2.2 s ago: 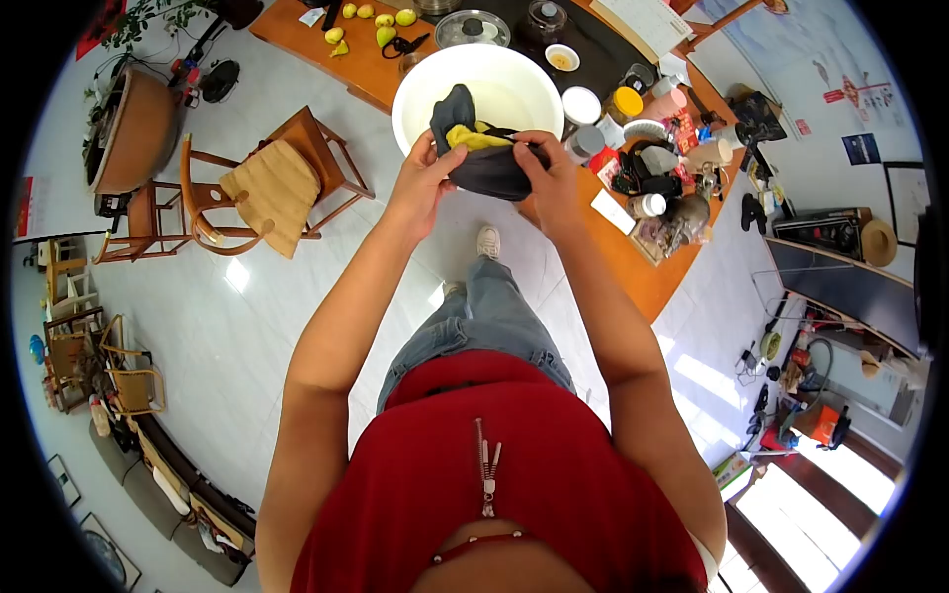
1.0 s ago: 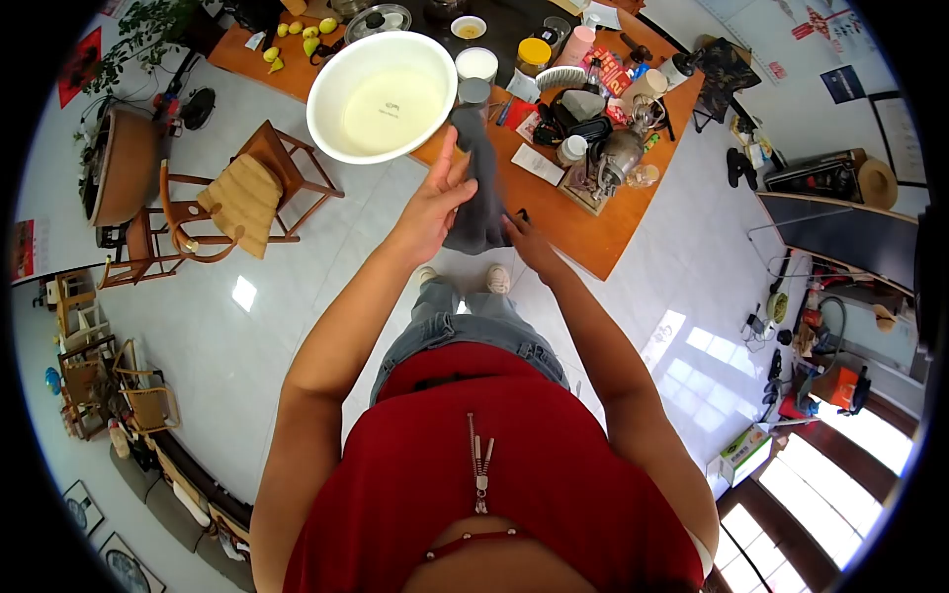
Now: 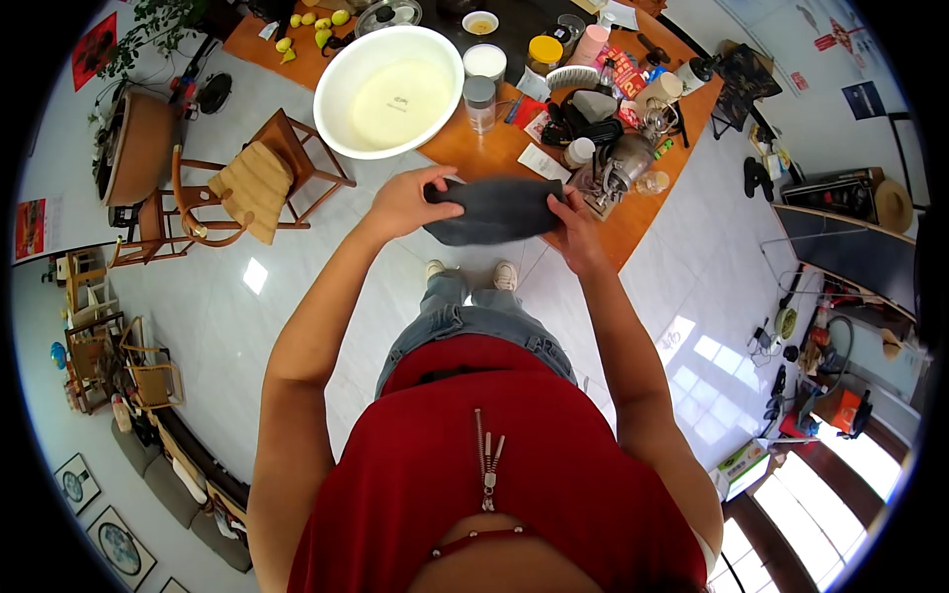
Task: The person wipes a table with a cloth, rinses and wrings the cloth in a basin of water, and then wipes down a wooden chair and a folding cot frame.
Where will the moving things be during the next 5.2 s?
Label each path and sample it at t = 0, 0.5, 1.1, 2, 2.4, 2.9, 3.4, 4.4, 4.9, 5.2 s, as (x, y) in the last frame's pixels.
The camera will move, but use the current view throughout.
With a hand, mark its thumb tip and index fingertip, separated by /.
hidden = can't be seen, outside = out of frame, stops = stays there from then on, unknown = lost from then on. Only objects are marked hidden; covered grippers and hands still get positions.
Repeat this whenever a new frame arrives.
gray and yellow cloth: (494, 209) (481, 203) (477, 206) (479, 206) (482, 154) (453, 161) (426, 135) (395, 91) (394, 72) (384, 93)
white basin: (389, 92) (389, 92) (389, 92) (389, 92) (389, 92) (386, 96) (328, 189) (259, 209) (238, 169) (212, 165)
left hand: (456, 212)/(455, 175) (426, 201)/(423, 193) (414, 182)/(414, 187) (468, 194)/(475, 190) (395, 165)/(401, 174) (379, 148)/(381, 149) (312, 257)/(318, 252) (261, 268)/(269, 265) (236, 225)/(246, 224) (211, 219)/(222, 218)
right hand: (549, 196)/(546, 186) (543, 193)/(558, 188) (532, 195)/(531, 188) (500, 193)/(484, 195) (501, 185)/(488, 154) (468, 187)/(448, 161) (429, 168)/(421, 137) (424, 117)/(423, 89) (429, 105)/(424, 78) (424, 123)/(423, 95)

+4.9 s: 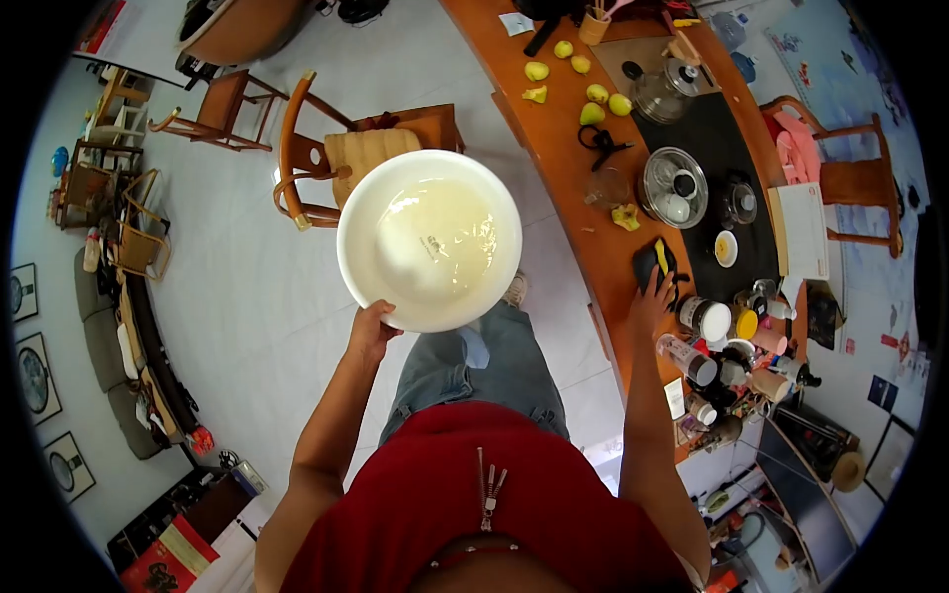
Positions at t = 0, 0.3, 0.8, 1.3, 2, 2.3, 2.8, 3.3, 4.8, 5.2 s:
gray and yellow cloth: (655, 268) (643, 286) (599, 272) (552, 156) (543, 151) (540, 149) (566, 113) (559, 125) stops
white basin: (429, 240) (390, 210) (329, 172) (303, 124) (345, 75) (373, 36) (374, 25) (340, 33) (341, 60) (342, 63)
tan seat cushion: (365, 154) (365, 154) (365, 154) (365, 154) (365, 154) (365, 154) (365, 154) (392, 205) (366, 251) (335, 212)
left hand: (390, 304)/(395, 296) (358, 279)/(366, 273) (297, 228)/(305, 226) (273, 191)/(281, 189) (304, 144)/(311, 142) (332, 86)/(338, 89) (334, 65)/(337, 67) (304, 65)/(309, 69) (308, 82)/(311, 86) (309, 82)/(312, 87)
right hand: (639, 290)/(656, 265) (625, 304)/(645, 282) (575, 286)/(596, 272) (526, 170)/(547, 152) unknown

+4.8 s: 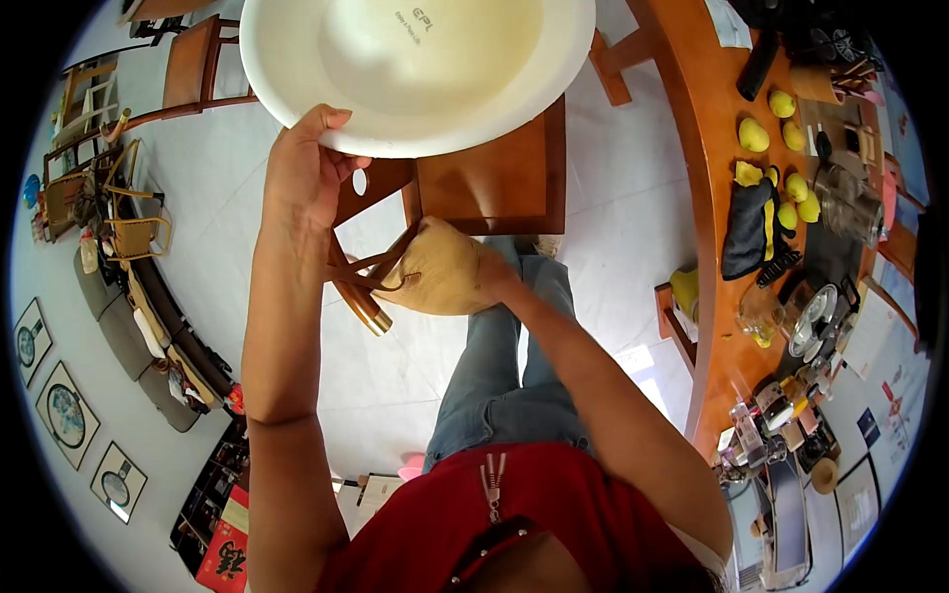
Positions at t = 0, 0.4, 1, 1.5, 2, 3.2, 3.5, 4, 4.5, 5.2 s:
gray and yellow cloth: (750, 222) (750, 222) (750, 222) (750, 222) (750, 222) (750, 222) (750, 222) (757, 222) (745, 266) (662, 76)
white basin: (418, 44) (427, 56) (489, 101) (486, 147) stops
tan seat cushion: (437, 270) (392, 217) stops
dark red rag: hidden hidden (519, 216) (502, 300) (465, 286) hidden hidden hidden hidden hidden
yellow pear: (753, 135) (753, 135) (753, 135) (753, 135) (753, 135) (753, 135) (753, 135) (753, 135) (753, 135) (795, 143)
left hand: (338, 106)/(346, 108) (344, 116)/(354, 122) (436, 174)/(441, 170) (459, 205)/(453, 195) (408, 287)/(405, 286) (419, 325)/(412, 303) (430, 344)/(425, 323) (612, 310)/(614, 276) (744, 264)/(741, 239) (660, 67)/(644, 45)
right hand: (469, 267)/(468, 255) (467, 186)/(465, 166) (518, 248)/(515, 246) (514, 329)/(512, 326) (481, 302)/(475, 298) (403, 306)/(400, 294) (659, 261)/(684, 244) (733, 253)/(747, 231) (743, 300)/(753, 281) (778, 161)/(776, 141)

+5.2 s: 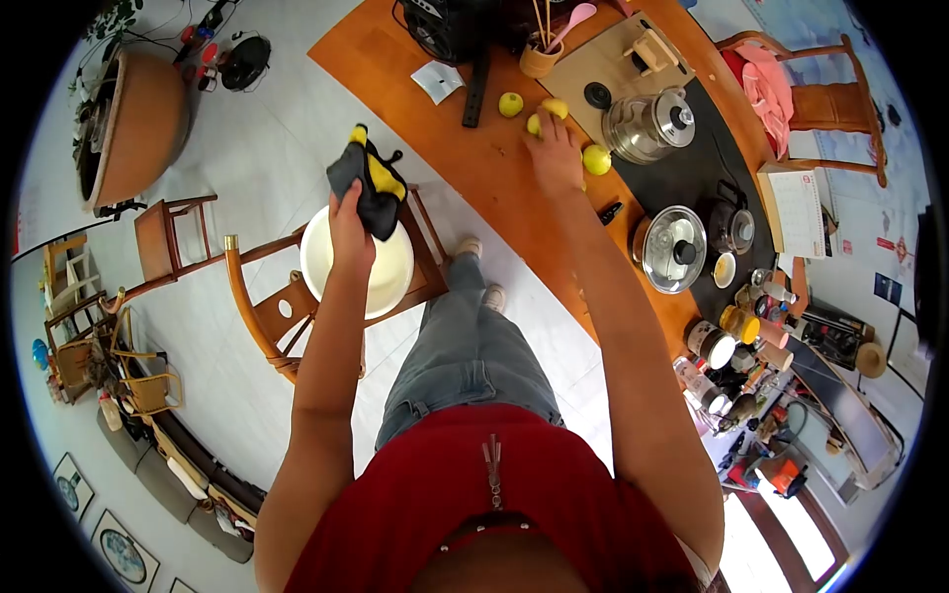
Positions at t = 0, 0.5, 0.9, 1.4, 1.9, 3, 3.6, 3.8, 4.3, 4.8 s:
gray and yellow cloth: (368, 181) (375, 155) (381, 134) (357, 128) (390, 95) (458, 186) (539, 325) (599, 379) (640, 347) (663, 312)
clear glass cup: (602, 273) (602, 273) (602, 273) (602, 273) (602, 273) (602, 273) (602, 273) (602, 273) (605, 276) (579, 272)
yellow pear: (537, 125) (521, 125) (515, 140) stops
yellow pear: (555, 108) (577, 105) stops
black remote control: (476, 92) (476, 92) (476, 92) (479, 67) (502, 83) stops
small white paper packet: (437, 82) (437, 82) (437, 82) (438, 75) (468, 84) stops
right hand: (535, 149)/(528, 134) (501, 160)/(496, 150) (552, 144)/(551, 134) (434, 108)/(424, 86) (485, 119)/(487, 95) (505, 196)/(502, 174) (568, 375)/(572, 353) (614, 387)/(594, 366) (609, 351)/(636, 336) (637, 318)/(659, 300)

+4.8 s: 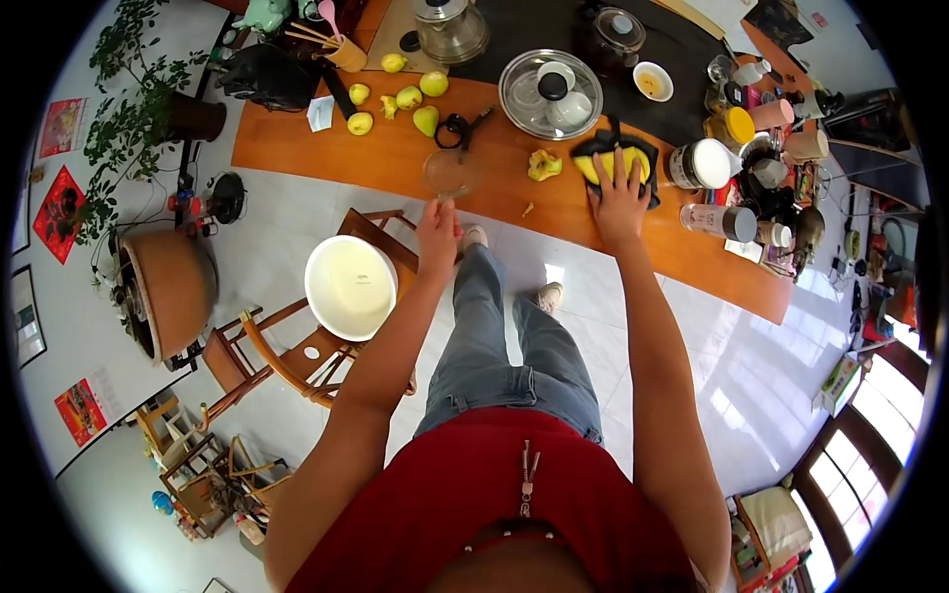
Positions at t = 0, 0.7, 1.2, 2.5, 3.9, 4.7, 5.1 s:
gray and yellow cloth: (615, 166) (616, 147) (570, 172) (522, 180) (480, 188) (596, 182) (620, 130)
clear glass cup: (448, 175) (306, 148) stops
yellow pear scraps: (544, 165) (544, 165) (544, 165) (474, 170) (369, 147) stops
left hand: (448, 199)/(455, 212) (306, 160)/(311, 167) (448, 189)/(429, 171) (479, 190)/(466, 159) (438, 197)/(441, 185) (496, 128)/(501, 131) (544, 132)/(550, 138)
right hand: (590, 190)/(596, 156) (589, 159)/(595, 127) (542, 184)/(552, 155) (497, 198)/(516, 165) (478, 194)/(496, 163) (580, 203)/(590, 169) (601, 142)/(605, 108)

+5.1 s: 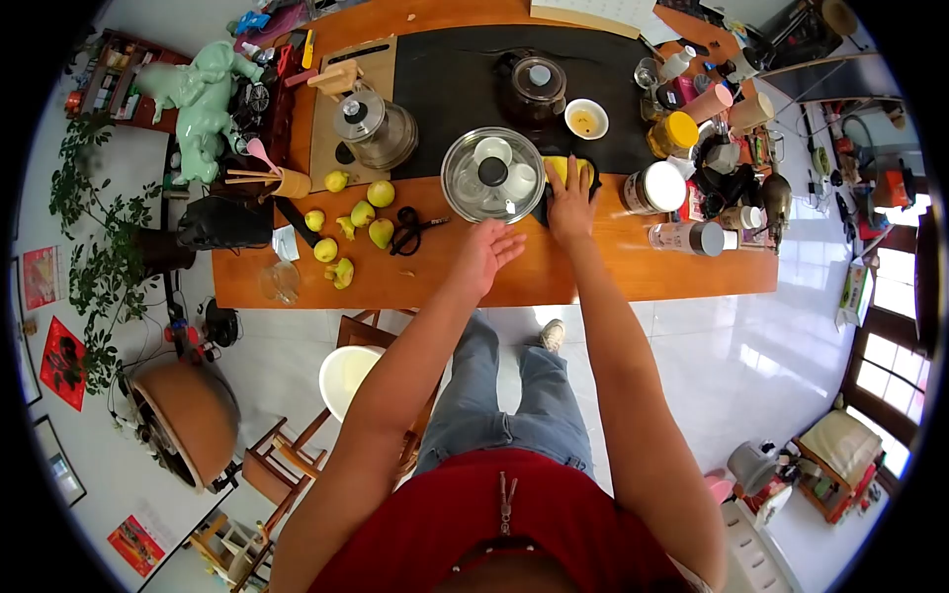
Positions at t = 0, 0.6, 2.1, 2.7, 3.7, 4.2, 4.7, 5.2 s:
gray and yellow cloth: (568, 181) (498, 199) (542, 212) (512, 191) (531, 223) (571, 260) (614, 264) (625, 197)
steel bowl with glass lid: (492, 176) (472, 113) (466, 87) stops
jar with white lid: (655, 188) (655, 188) (655, 188) (655, 188) (655, 188) (655, 188) (662, 183) (588, 178)
left hand: (497, 220)/(504, 220) (432, 138)/(442, 146) (355, 273)/(359, 273) (329, 269)/(329, 270) (420, 262)/(417, 259) (575, 227)/(577, 178) (667, 212)/(689, 157) (604, 184)/(572, 109)
right hand: (553, 199)/(548, 164) (493, 224)/(480, 191) (571, 222)/(583, 193) (501, 213)/(496, 179) (520, 248)/(523, 217) (552, 284)/(558, 255) (590, 281)/(610, 254) (600, 204)/(617, 179)

